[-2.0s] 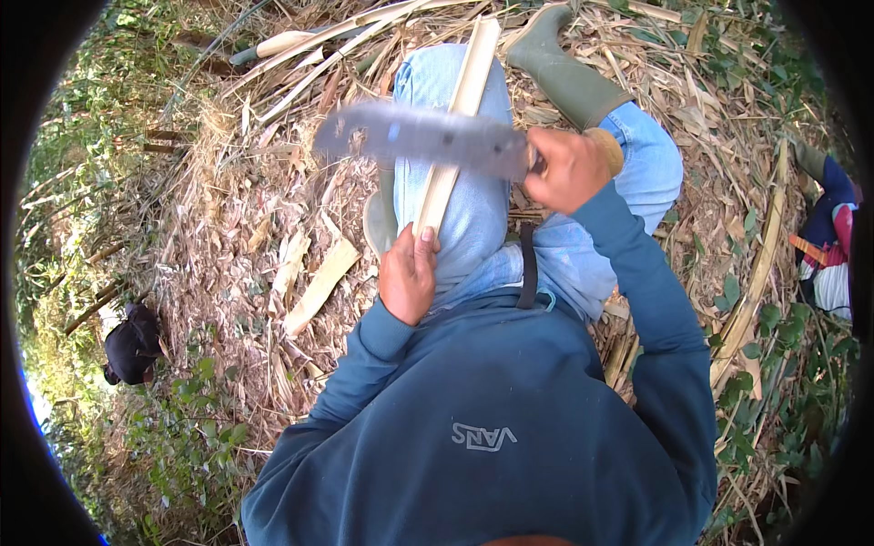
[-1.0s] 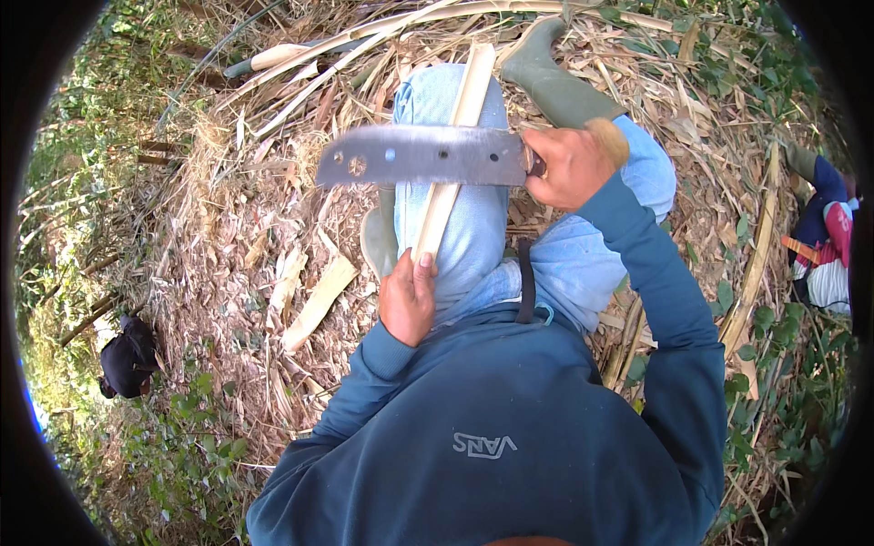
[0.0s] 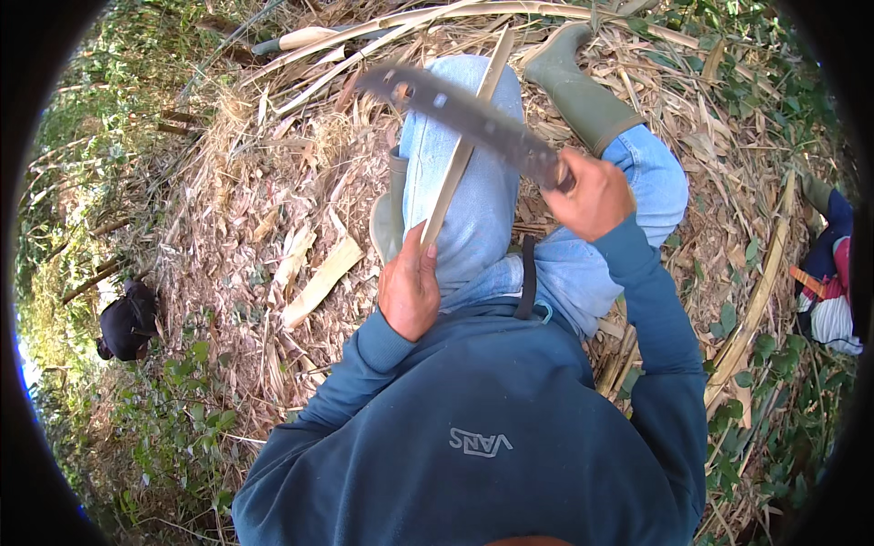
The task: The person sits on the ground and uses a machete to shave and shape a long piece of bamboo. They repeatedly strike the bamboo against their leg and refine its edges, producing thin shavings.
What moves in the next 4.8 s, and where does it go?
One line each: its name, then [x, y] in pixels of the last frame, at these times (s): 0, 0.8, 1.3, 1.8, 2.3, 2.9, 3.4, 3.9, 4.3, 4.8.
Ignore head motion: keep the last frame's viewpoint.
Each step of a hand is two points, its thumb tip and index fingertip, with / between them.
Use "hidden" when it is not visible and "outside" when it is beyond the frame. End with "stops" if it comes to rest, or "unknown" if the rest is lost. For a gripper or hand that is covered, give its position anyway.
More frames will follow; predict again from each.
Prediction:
machete with wooden handle: [492, 128] [601, 83] [462, 246] [489, 164] [515, 133] [456, 211] [464, 229] [518, 101] [456, 261] [479, 177]
pointed bamboo strip: [463, 147] [466, 144] [478, 152] [482, 155] [483, 159] [473, 155] [465, 149] [462, 151] [473, 141] [477, 151]
left hand: [430, 248]/[422, 221] [429, 248]/[422, 216] [445, 244]/[439, 215] [445, 247]/[444, 226] [448, 254]/[439, 211] [437, 246]/[441, 218] [420, 253]/[419, 224] [426, 251]/[416, 216] [447, 249]/[438, 216] [449, 248]/[435, 214]
right hand: [552, 190]/[561, 176] [590, 119]/[601, 118] [533, 251]/[542, 236] [546, 208]/[562, 201] [565, 188]/[575, 179] [532, 230]/[538, 218] [542, 231]/[544, 213] [569, 160]/[576, 147] [529, 261]/[535, 247] [541, 206]/[556, 196]

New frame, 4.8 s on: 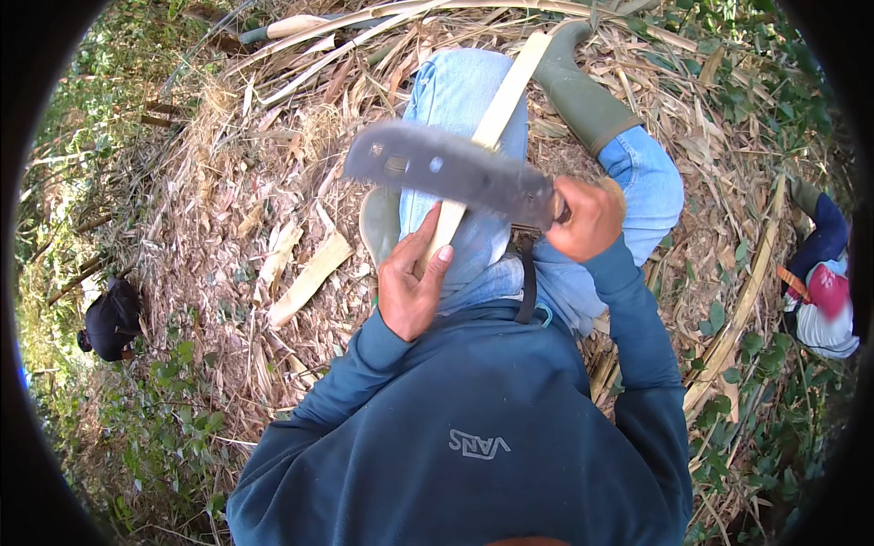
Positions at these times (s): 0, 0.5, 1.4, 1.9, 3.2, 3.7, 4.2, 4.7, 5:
machete with wooden handle: [481, 177] [501, 153] [468, 165] [466, 189] [473, 176] [571, 126] [571, 126] [589, 138] [574, 140]
pointed bamboo strip: [481, 150] [485, 153] [474, 144] [466, 138] [457, 142] [430, 139] [347, 100] [488, 108] [475, 71]
left hand: [450, 250]/[435, 215] [448, 256]/[436, 213] [436, 244]/[440, 217] [424, 255]/[427, 220] [406, 250]/[425, 240] [368, 220]/[384, 221] [363, 212]/[370, 201] [444, 215]/[473, 229] [442, 174]/[485, 184]
right hand: [543, 208]/[559, 199] [552, 202]/[564, 191] [522, 205]/[544, 199] [543, 206]/[542, 188] [532, 198]/[537, 178] [564, 163]/[563, 173] [560, 154]/[555, 163] [576, 160]/[571, 173] [562, 165]/[555, 174]

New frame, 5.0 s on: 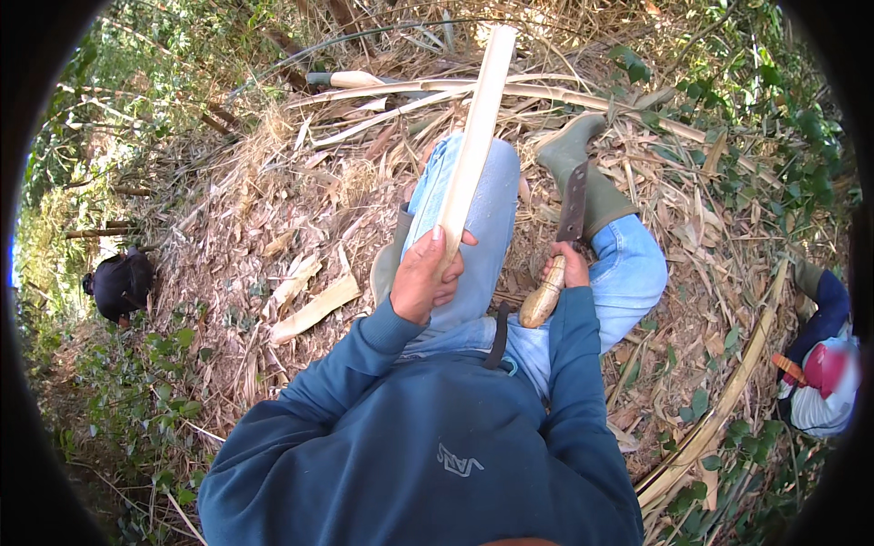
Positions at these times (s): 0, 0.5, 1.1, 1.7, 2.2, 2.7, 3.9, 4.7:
machete with wooden handle: [571, 222] [553, 236] [553, 235] [551, 239] [549, 239] [548, 238] [550, 232] [555, 222]
pointed bamboo strip: [474, 150] [464, 119] [431, 101] [416, 105] [388, 105] [381, 105] [405, 137] [402, 136]
left hand: [435, 227]/[471, 243] [422, 192]/[478, 191] [446, 196]/[449, 165] [444, 179]/[437, 130] [429, 165]/[424, 123] [427, 165]/[418, 124] [443, 180]/[439, 148] [449, 189]/[445, 161]
right hand: [557, 245]/[550, 252] [545, 249]/[540, 258] [547, 253]/[543, 263] [546, 249]/[542, 260] [542, 249]/[539, 259] [540, 250]/[539, 261] [548, 259]/[559, 245] [575, 246]/[563, 243]

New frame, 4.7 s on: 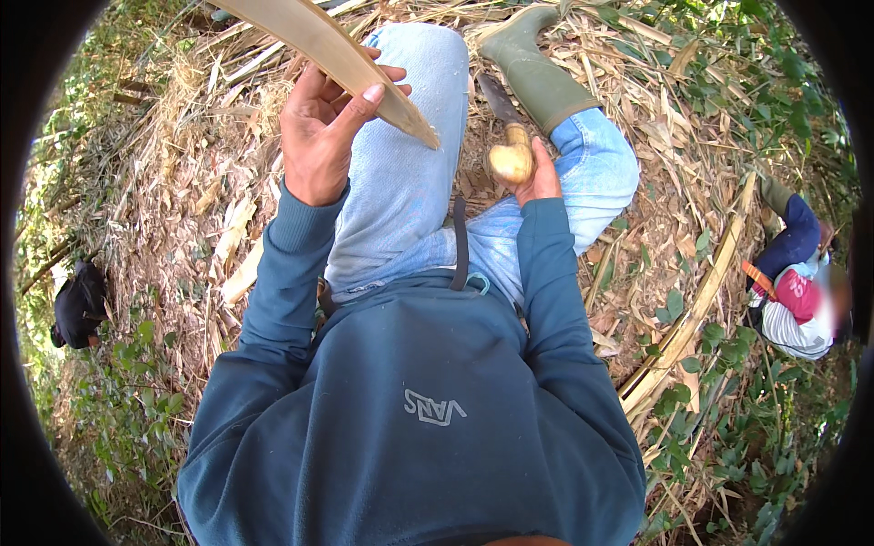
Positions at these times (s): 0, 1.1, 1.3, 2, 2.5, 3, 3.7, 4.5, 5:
machete with wooden handle: [508, 116] [490, 144] [493, 124] [530, 120] [526, 112] [449, 127] [433, 114] [423, 143] [452, 89]
pointed bamboo strip: [311, 33] [362, 25] [363, 26] [268, 88] [323, 132] [336, 154] [381, 139] [405, 133] [407, 126]
left hand: [381, 86]/[373, 54] [414, 102]/[414, 73] [424, 107]/[422, 76] [293, 85]/[300, 75] [338, 124]/[339, 109] [193, 210]/[203, 185] [342, 204]/[354, 219] [377, 191]/[387, 205] [377, 182]/[387, 201]
right hand: [534, 141]/[519, 138] [485, 152]/[503, 136] [481, 147]/[500, 133] [543, 152]/[538, 140] [498, 228]/[500, 190] [464, 221]/[462, 197] [456, 202]/[471, 193] [478, 179]/[497, 168] [489, 151]/[506, 146]

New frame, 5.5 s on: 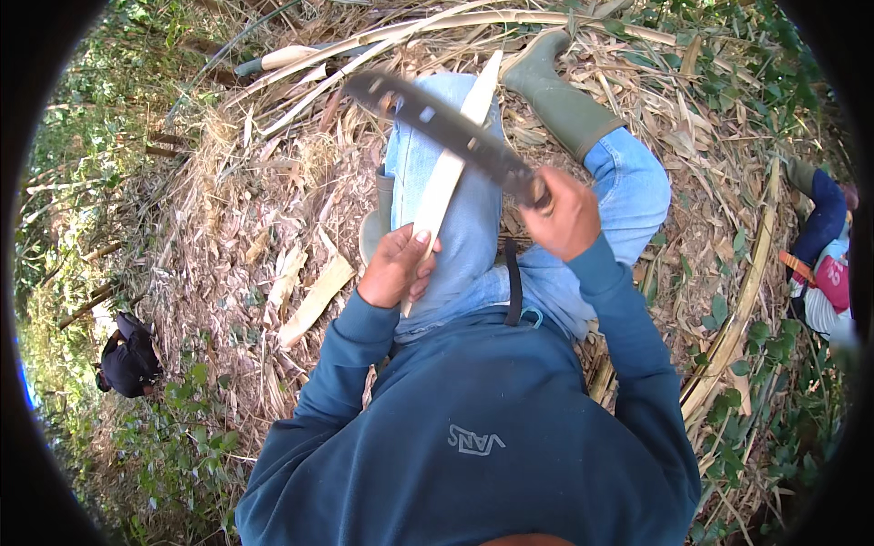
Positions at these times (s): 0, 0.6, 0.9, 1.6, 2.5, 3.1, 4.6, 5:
machete with wooden handle: [475, 146] [462, 201] [460, 206] [506, 110] [474, 153] [533, 83] [451, 208] [446, 217]
left hand: [426, 229]/[435, 248] [423, 232]/[434, 247] [421, 233]/[433, 249] [415, 230]/[426, 253] [420, 240]/[427, 263] [424, 240]/[435, 265] [436, 252]/[443, 230] [434, 255]/[437, 233]
right hand: [527, 199]/[539, 186] [523, 219]/[535, 205] [528, 213]/[533, 199] [545, 177]/[556, 166] [533, 177]/[543, 168] [563, 130]/[576, 131] [509, 236]/[526, 229] [517, 232]/[525, 225]

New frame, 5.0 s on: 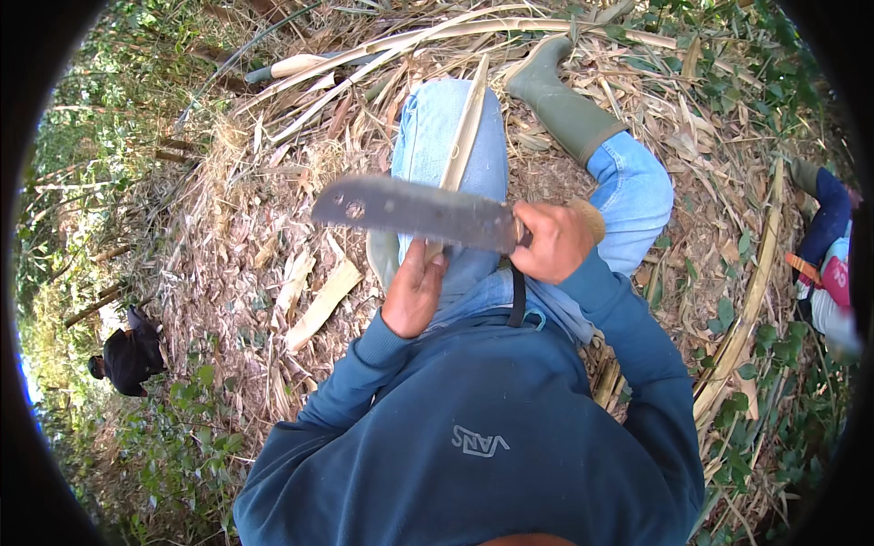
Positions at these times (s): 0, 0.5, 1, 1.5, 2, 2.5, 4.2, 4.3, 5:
machete with wooden handle: [451, 218] [453, 211] [456, 151] [458, 204] [449, 228] [455, 180] [449, 259] [449, 256] [458, 176]
left hand: [439, 255]/[442, 234] [434, 255]/[436, 231] [434, 247]/[440, 225] [431, 258]/[435, 236] [423, 261]/[425, 238] [431, 259]/[432, 238] [434, 278]/[436, 232] [435, 277]/[437, 234] [444, 268]/[436, 224]
right hand: [520, 232]/[528, 225] [517, 222]/[522, 206] [510, 192]/[514, 177] [518, 216]/[523, 202] [504, 224]/[509, 206] [517, 204]/[521, 189] [519, 263]/[523, 245] [519, 261]/[523, 243] [518, 214]/[533, 203]

